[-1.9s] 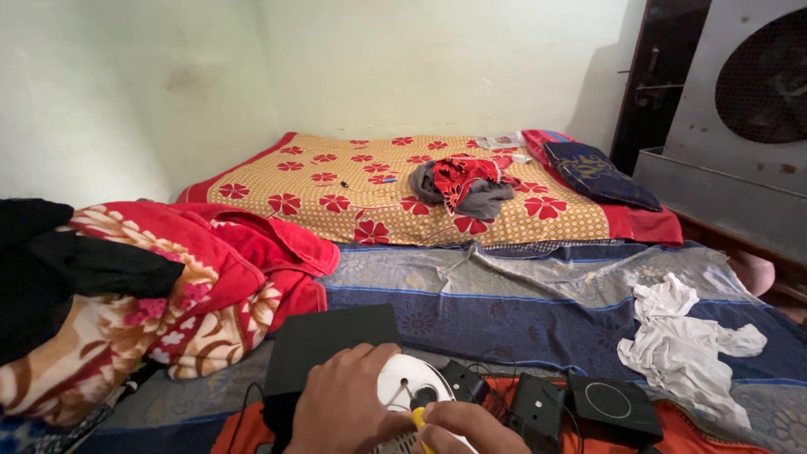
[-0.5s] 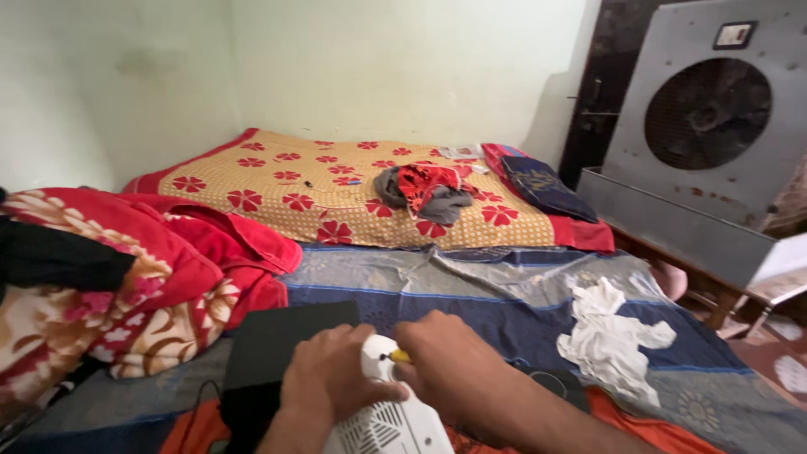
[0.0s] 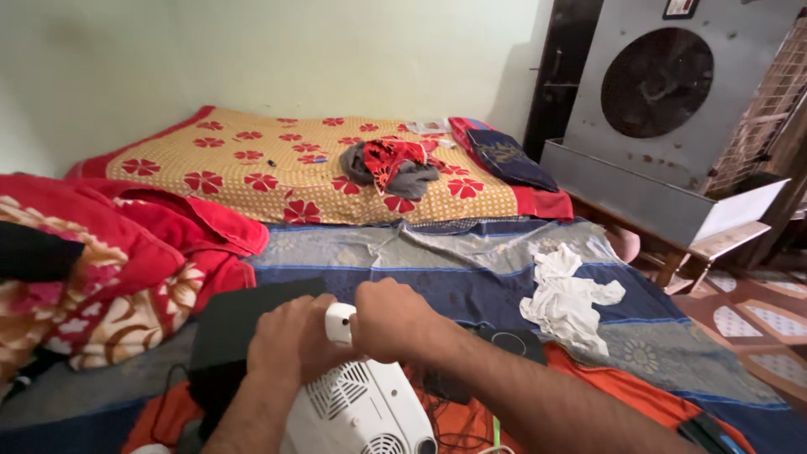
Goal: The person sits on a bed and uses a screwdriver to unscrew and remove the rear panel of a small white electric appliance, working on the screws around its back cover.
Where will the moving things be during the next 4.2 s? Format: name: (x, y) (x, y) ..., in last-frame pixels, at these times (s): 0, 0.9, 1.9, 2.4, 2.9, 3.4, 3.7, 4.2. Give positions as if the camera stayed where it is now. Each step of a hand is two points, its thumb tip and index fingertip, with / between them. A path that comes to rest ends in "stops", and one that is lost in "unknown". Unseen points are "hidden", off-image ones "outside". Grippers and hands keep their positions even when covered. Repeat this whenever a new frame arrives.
left hand: (366, 354)/(329, 321) (380, 363)/(335, 322) (382, 362)/(336, 318) (380, 360)/(337, 323) (378, 356)/(340, 320) (363, 337)/(337, 318) (386, 364)/(342, 322) (373, 356)/(334, 319)
right hand: (354, 326)/(372, 323) (366, 319)/(385, 314) (386, 344)/(387, 331) (364, 341)/(387, 332) (375, 343)/(383, 340) (376, 350)/(380, 346) (373, 314)/(377, 304) (372, 338)/(384, 330)

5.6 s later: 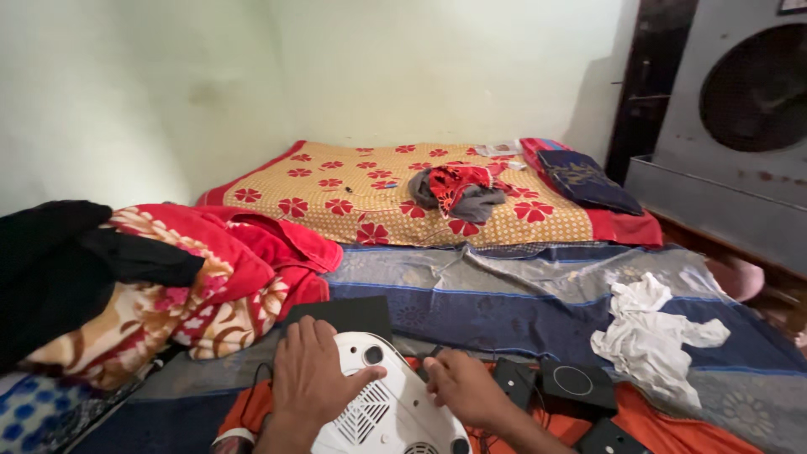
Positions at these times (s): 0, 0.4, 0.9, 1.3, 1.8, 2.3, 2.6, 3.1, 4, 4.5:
white electric appliance: (385, 419) (393, 409) (387, 409) (394, 406) (401, 407) (417, 412) (415, 412) (410, 401) (414, 395) (420, 390)
yellow-handled screwdriver: hidden hidden (426, 347) (436, 346) (428, 327) (465, 322) (458, 305) (429, 312) (421, 316) (422, 315)
left hand: (385, 372)/(329, 336) (404, 387)/(359, 330) (396, 397)/(360, 332) (405, 392)/(372, 333) (413, 390)/(388, 340) (430, 375)/(401, 313) (431, 374)/(400, 313) (419, 379)/(384, 315) (426, 374)/(394, 313) (431, 374)/(399, 310)
right hand: (426, 362)/(432, 385) (425, 355)/(432, 373) (409, 342)/(397, 359) (419, 341)/(406, 358) (413, 322)/(410, 340) (457, 323)/(457, 325) (460, 310)/(458, 298) (425, 320)/(435, 295) (418, 328)/(418, 296) (425, 327)/(420, 296)

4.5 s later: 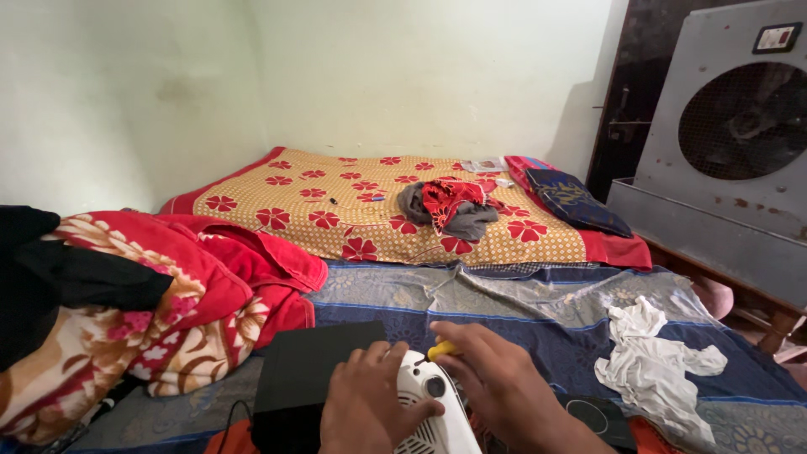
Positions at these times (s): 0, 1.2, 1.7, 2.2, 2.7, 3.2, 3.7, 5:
yellow-handled screwdriver: (439, 351) (437, 370) (433, 375) (435, 372) (436, 380) (440, 375) (443, 374) hidden
left hand: (441, 413)/(402, 339) (442, 421)/(404, 342) (438, 421)/(403, 343) (441, 421)/(401, 343) (442, 421)/(401, 342) (441, 420)/(403, 339) (442, 419)/(405, 339) (445, 413)/(420, 357)
right hand: (442, 364)/(436, 328) (440, 386)/(440, 361) (438, 390)/(439, 367) (437, 386)/(436, 363) (442, 395)/(442, 370) (440, 392)/(442, 367) (437, 386)/(454, 372) (430, 371)/(465, 378)

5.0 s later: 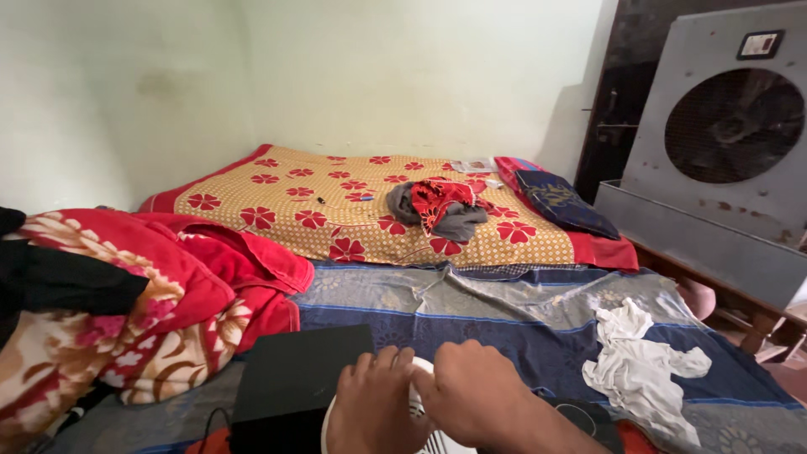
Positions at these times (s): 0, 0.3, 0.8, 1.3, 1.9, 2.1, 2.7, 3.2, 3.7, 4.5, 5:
white electric appliance: (416, 436) (416, 435) (417, 439) (414, 421) (408, 424) (406, 426) (401, 451) (407, 452) (408, 452) outside outside
yellow-handled screwdriver: hidden (439, 374) (431, 383) (435, 392) (420, 388) (419, 389) (408, 384) (428, 379) (503, 392) (524, 405) (487, 405)
left hand: (432, 419)/(407, 362) (435, 420)/(400, 340) (435, 432)/(399, 359) (438, 429)/(399, 348) (432, 428)/(390, 348) (431, 422)/(384, 347) (416, 415)/(369, 348) (417, 390)/(384, 350) (401, 368)/(362, 303) (360, 435)/(338, 399) outside/(398, 433)
right hand: (417, 377)/(453, 384) (425, 372)/(455, 387) (427, 391)/(453, 398) (441, 412)/(461, 400) (424, 391)/(447, 400) (425, 409)/(445, 396) (436, 402)/(429, 392) (434, 397)/(449, 390) (486, 397)/(500, 407) (493, 400)/(518, 429) (459, 412)/(485, 423)

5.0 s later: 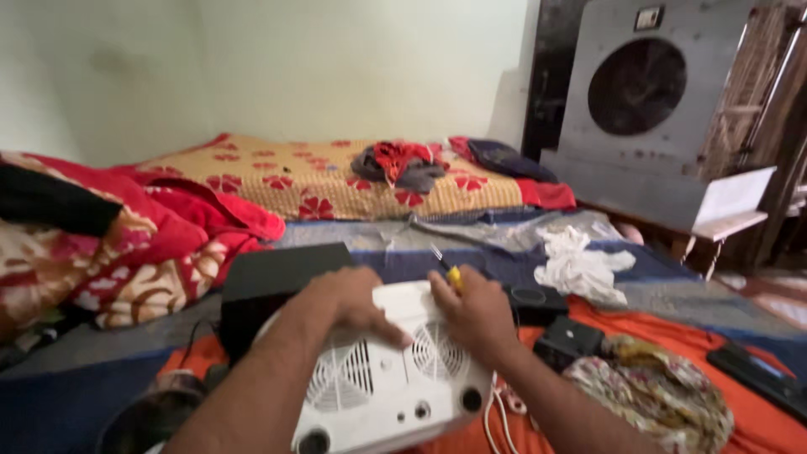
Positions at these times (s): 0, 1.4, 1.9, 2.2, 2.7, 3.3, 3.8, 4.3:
white electric appliance: (385, 370) (375, 366) (396, 368) (407, 358) (402, 361) (407, 365) (416, 360) (391, 358)
yellow-handled screwdriver: (454, 275) (475, 324) (487, 309) (508, 276) (510, 279) (483, 278) (495, 282) (441, 280)
left hand: (396, 348)/(378, 312) (358, 370)/(340, 350) (361, 408)/(346, 378) (372, 401)/(357, 361) (407, 332)/(372, 255) (417, 335)/(373, 269) (430, 337)/(384, 271) (397, 321)/(347, 271)
right hand: (431, 281)/(454, 295) (460, 320)/(452, 337) (474, 302)/(464, 322) (495, 271)/(468, 285) (495, 274)/(476, 279) (465, 296)/(470, 292) (477, 295)/(480, 295) (445, 292)/(442, 263)

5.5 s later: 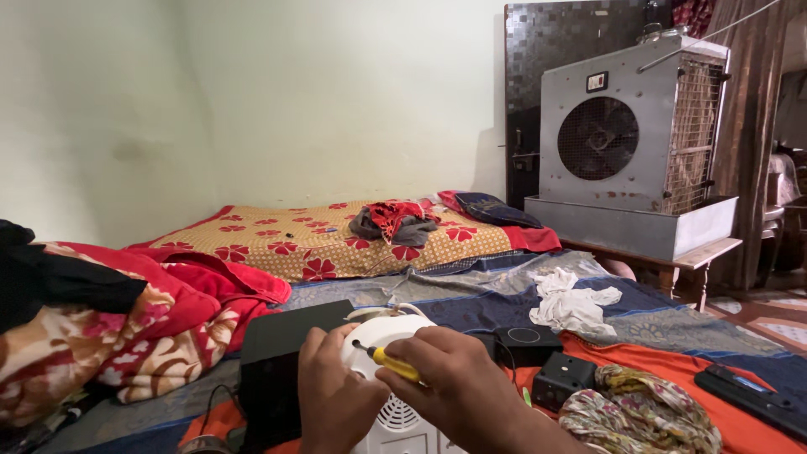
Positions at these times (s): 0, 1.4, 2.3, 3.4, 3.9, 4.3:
white electric appliance: (401, 419) (395, 435) (396, 440) (403, 444) (408, 443) (410, 441)
yellow-handled screwdriver: (388, 361) (374, 373) (376, 353) (370, 342) (386, 341) (382, 343)
left hand: (378, 377)/(360, 325) (363, 362)/(353, 324) (373, 366)/(357, 325) (379, 345)/(362, 321) (403, 364)/(370, 324) (401, 364)/(370, 327)
right hand: (382, 383)/(391, 360) (364, 395)/(377, 378) (380, 381)/(379, 364) (371, 357)/(402, 367) (387, 355)/(416, 357) (426, 367)/(414, 360)

